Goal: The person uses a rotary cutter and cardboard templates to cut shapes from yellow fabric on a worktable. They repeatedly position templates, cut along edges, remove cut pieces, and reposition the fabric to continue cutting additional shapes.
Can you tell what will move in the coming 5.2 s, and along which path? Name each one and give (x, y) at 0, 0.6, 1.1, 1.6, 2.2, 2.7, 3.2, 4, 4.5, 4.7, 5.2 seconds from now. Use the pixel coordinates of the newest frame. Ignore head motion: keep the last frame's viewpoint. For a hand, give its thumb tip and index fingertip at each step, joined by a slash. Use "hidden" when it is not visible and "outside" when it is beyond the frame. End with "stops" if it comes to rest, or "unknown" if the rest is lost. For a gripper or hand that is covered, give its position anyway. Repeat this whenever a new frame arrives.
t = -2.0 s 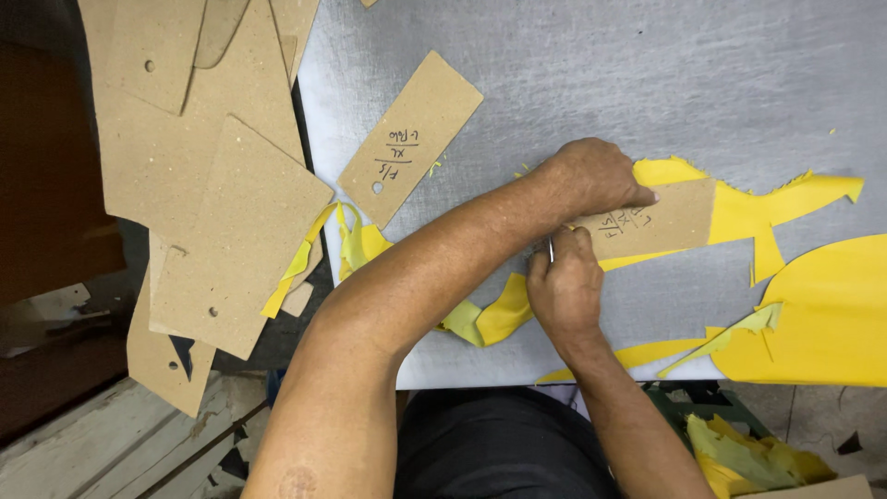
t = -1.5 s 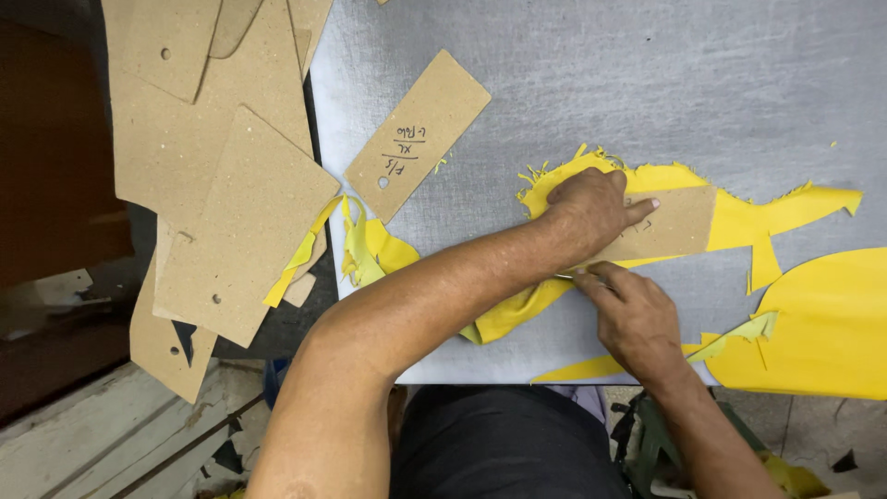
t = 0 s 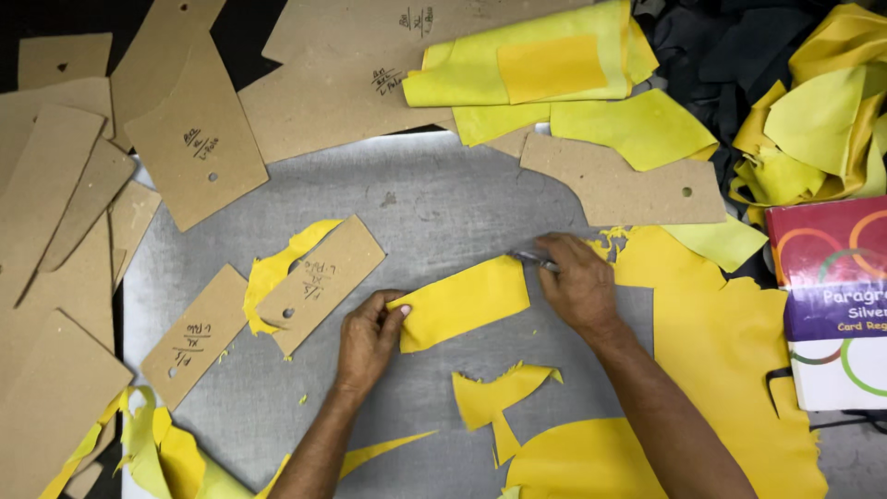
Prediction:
metal cutting knife: (535, 259) (814, 250) (570, 368) (512, 275) (618, 121) (599, 324) (510, 478) outside outside outside (516, 342)
rectangular labelled cardboard template: (320, 284) (320, 284) (320, 284) (320, 284) (320, 284) (322, 274) (325, 256) (511, 476) outside outside hidden
yellow rectangular fabric piece: (462, 302) (454, 303) (455, 300) (455, 294) (531, 125) (544, 68) hidden hidden hidden hidden hidden
pale yellow-green rectangular fabric piece: (714, 238) (733, 233) (503, 408) (455, 306) (534, 137) (547, 76) hidden hidden hidden hidden hidden
small T-shaped yellow scrap: (496, 399) (496, 399) (496, 399) (496, 399) (496, 399) (496, 399) (496, 399) (496, 399) (496, 399) (496, 399) (485, 358)
left hand: (405, 308)/(402, 297) (407, 308)/(390, 283) (474, 419)/(471, 399) (406, 315)/(386, 307) (460, 134)/(443, 108) (313, 295)/(293, 270) (326, 323)/(293, 291) outside outside outside outside
right hand: (540, 260)/(540, 240) (774, 246)/(790, 240) (538, 371)/(537, 361) (511, 287)/(522, 275) (594, 125)/(608, 143) (585, 328)/(590, 306) (501, 481)/(501, 460) outside outside outside (493, 357)/(526, 352)

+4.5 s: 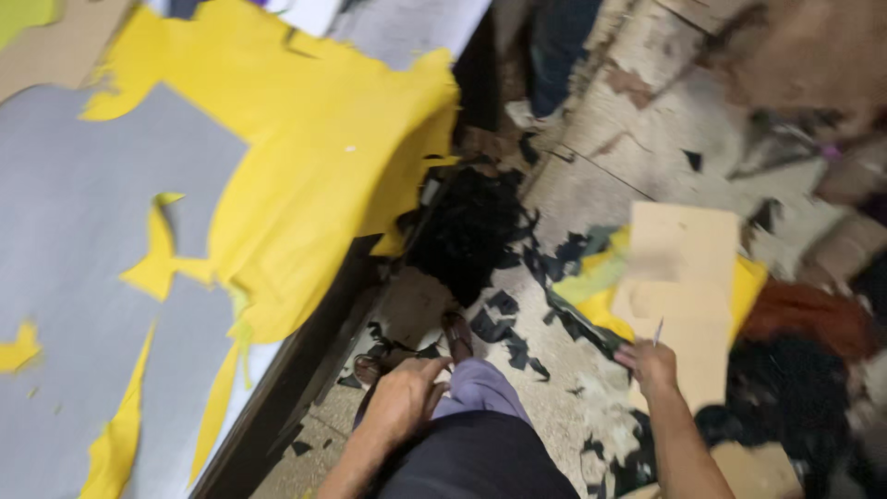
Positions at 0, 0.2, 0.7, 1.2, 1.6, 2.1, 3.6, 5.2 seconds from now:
metal cutting knife: (657, 335) (534, 316) (199, 219) (334, 247) (177, 397) (143, 222) (210, 198) hidden
long ragged yellow fabric offcut: (118, 444) (118, 444) (118, 444) (112, 492) (128, 484) (112, 341) (146, 339) (89, 361)
small T-shaped yellow scrap: (159, 256) (159, 256) (171, 247) (286, 272) hidden hidden hidden hidden
left hand: (445, 387)/(445, 362) (404, 413)/(401, 389) outside outside outside (108, 448)/(93, 439) (232, 291)/(179, 270) outside
right hand: (635, 321)/(630, 322) (516, 322)/(513, 321) (200, 245)/(221, 217) (332, 262)/(343, 247) (182, 404)/(168, 387) (147, 247)/(162, 222) (212, 225)/(226, 222) unknown

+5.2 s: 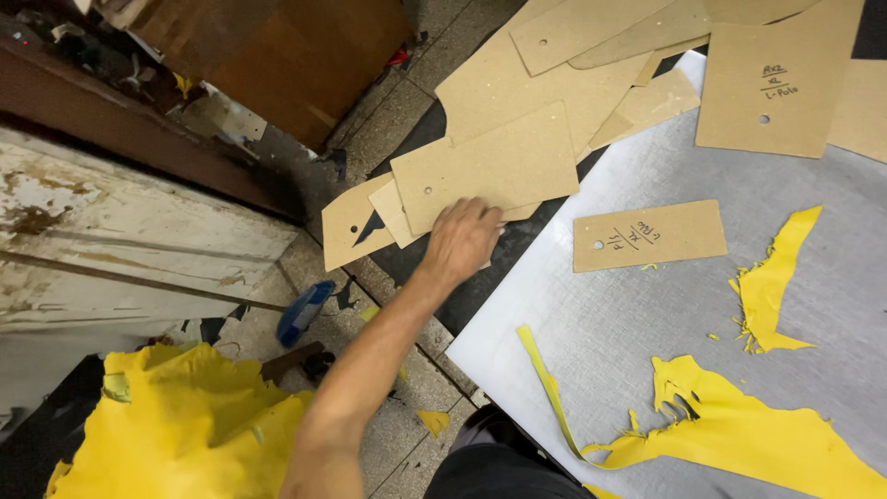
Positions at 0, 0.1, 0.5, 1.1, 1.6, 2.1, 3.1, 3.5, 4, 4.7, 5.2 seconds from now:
metal cutting knife: hidden hidden outside outside outside outside (698, 417) outside outside (747, 486) outside
narrow cardboard strip template: (485, 249) (474, 242) (450, 279) (716, 427) (786, 466) (754, 450) (749, 453) (750, 451) (748, 451) (765, 457) (779, 466)
left hand: (496, 232)/(489, 212) (492, 256)/(464, 221) (443, 339)/(414, 289) (622, 452)/(642, 411) outside/(772, 471) outside/(747, 461) outside/(723, 459) outside/(780, 456) outside/(806, 460) (735, 458)/(774, 448) (726, 442)/(788, 444)

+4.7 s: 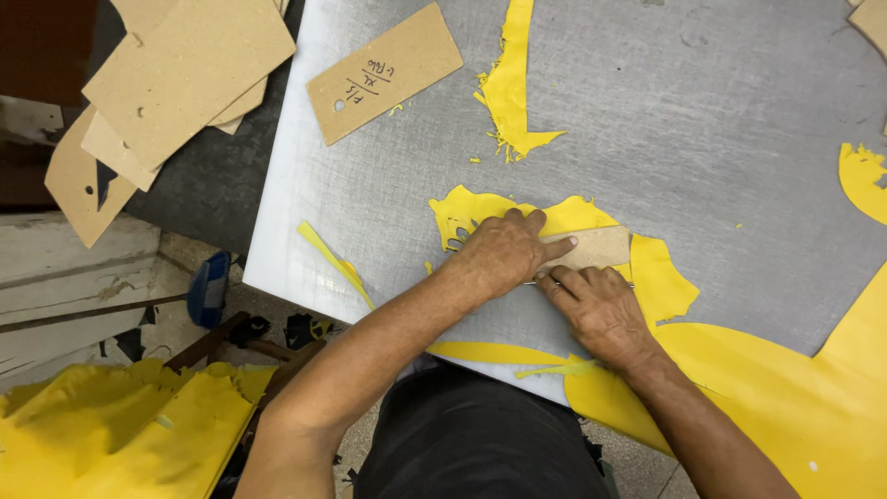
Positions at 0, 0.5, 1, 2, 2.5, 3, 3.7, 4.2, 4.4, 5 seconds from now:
metal cutting knife: (557, 283) (689, 269) (496, 272) (602, 253) (721, 269) (847, 287) (696, 369) (655, 411) (623, 350) (585, 342)
long ragged yellow fabric offcut: (520, 215) (520, 215) (503, 222) (535, 224) (606, 87) (565, 89) (436, 341) hidden hidden hidden
frayed L-shaped yellow scrap: (509, 90) (509, 90) (509, 90) (509, 90) (509, 90) (498, 126) (424, 374) hidden hidden hidden
narrow cardboard strip template: (561, 252) (563, 256) (386, 161) stops
narrow yellow rectangular fabric strip: hidden hidden (563, 253) (534, 265) hidden hidden hidden hidden hidden hidden
small angular yellow scrap: (663, 280) (663, 280) (663, 280) (663, 280) (663, 280) (663, 280) (663, 280) (663, 280) (663, 280) (530, 312)
left hand: (542, 263)/(573, 241) (521, 253)/(571, 232) (473, 258)/(471, 223) (461, 243)/(460, 236) (533, 54)/(520, 42) (488, 158)/(483, 136) (431, 345)/(431, 343) unknown
right hand: (566, 302)/(541, 277) (709, 292)/(681, 263) (499, 296)/(501, 266) (614, 271)/(628, 270) (805, 289)/(831, 293) (776, 292)/(799, 288) (674, 362)/(689, 356) (643, 400)/(666, 395) (623, 356)/(650, 344) (561, 337)/(576, 323)

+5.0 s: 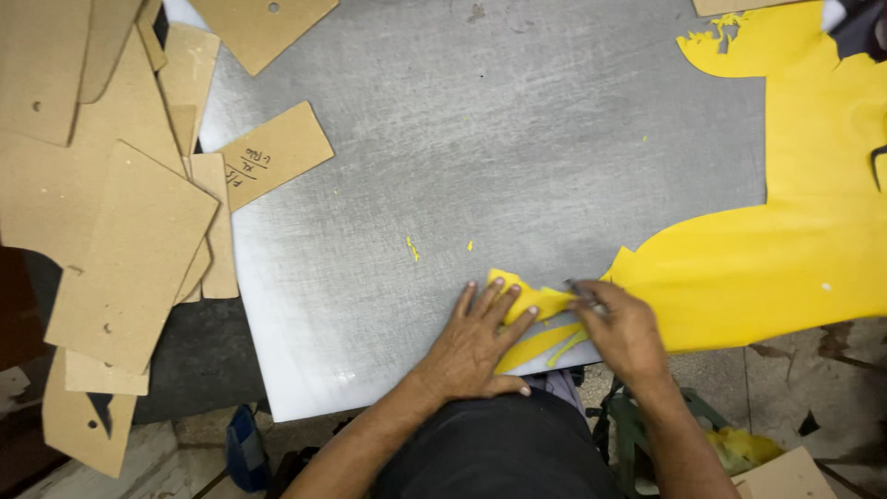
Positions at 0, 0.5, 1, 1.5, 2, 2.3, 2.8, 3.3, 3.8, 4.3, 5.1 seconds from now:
metal cutting knife: (588, 298) (571, 352) (813, 294) (868, 263) (678, 374) (621, 293) (634, 145) (659, 419) (802, 161) (767, 117) hidden
large yellow fabric sheet: (790, 236) (790, 236) (790, 236) (763, 233) (601, 295) (469, 295) (455, 293) (446, 346) (542, 240) (548, 230) (552, 224)
small angular yellow scrap: (527, 301) (555, 346) hidden hidden hidden hidden hidden hidden hidden hidden hidden
left hand: (516, 383)/(524, 314) (545, 347)/(556, 320) outside (623, 313)/(609, 287) (426, 317)/(431, 310) (275, 146)/(267, 148) (319, 219)/(292, 224) (276, 279)/(269, 286) (472, 125)/(437, 94) (555, 266)/(518, 209) (518, 158)/(505, 99)
right hand: (566, 305)/(571, 287) (557, 351)/(550, 337) (794, 289)/(809, 274) (836, 267)/(863, 272) (674, 373)/(664, 364) (615, 305)/(613, 298) (617, 162)/(640, 156) (655, 419)/(647, 415) (790, 178)/(813, 184) (782, 138)/(791, 137) (543, 317)/(519, 279)

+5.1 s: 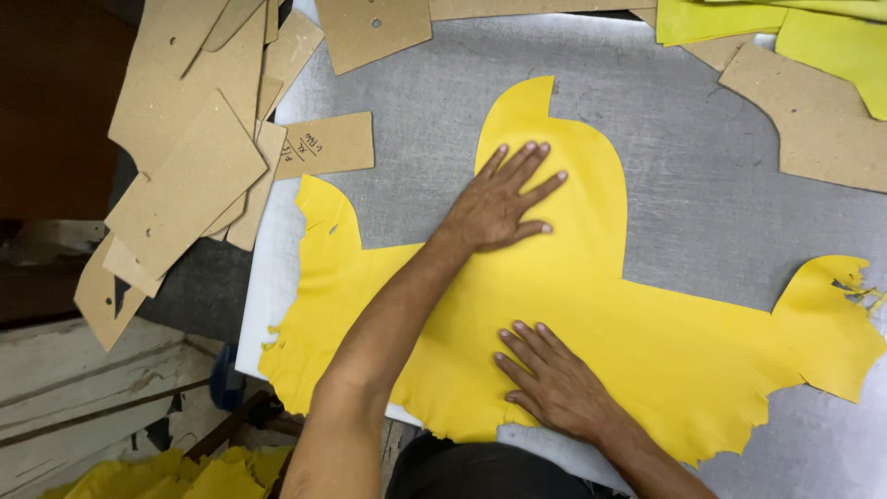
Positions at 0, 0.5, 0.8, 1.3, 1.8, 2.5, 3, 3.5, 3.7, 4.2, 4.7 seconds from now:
large yellow fabric sheet: (534, 319) (477, 253) (469, 288) (352, 362) (199, 207) stops
wide notched cardboard template: (186, 183) (186, 183) (186, 183) (186, 183) (187, 185) (179, 174) (288, 294) (380, 327) (355, 325) (337, 334) (342, 300)
large curved cardboard template: (180, 83) (180, 83) (180, 83) (180, 83) (180, 83) (180, 83) (266, 158) (398, 186) (366, 176) (363, 183) (373, 176)
long tapered cardboard template: (187, 30) (187, 30) (187, 30) (187, 30) (187, 30) (187, 30) (187, 30) (187, 30) (187, 30) (353, 113) outside
left hand: (551, 235)/(562, 175) (533, 152)/(535, 105) (423, 172)/(420, 144) (344, 234)/(333, 236) (270, 225)/(246, 191) (208, 209)/(214, 175) (323, 343)/(335, 302) unknown
right hand: (512, 392)/(506, 346) (534, 195)/(559, 134) (532, 190)/(558, 128) (441, 297)/(468, 243) (387, 358)/(390, 308) (385, 311)/(379, 277) (403, 304)/(392, 274) (448, 279)/(451, 242) (460, 287)/(472, 256) (409, 297)/(429, 263) (430, 276)/(449, 230)

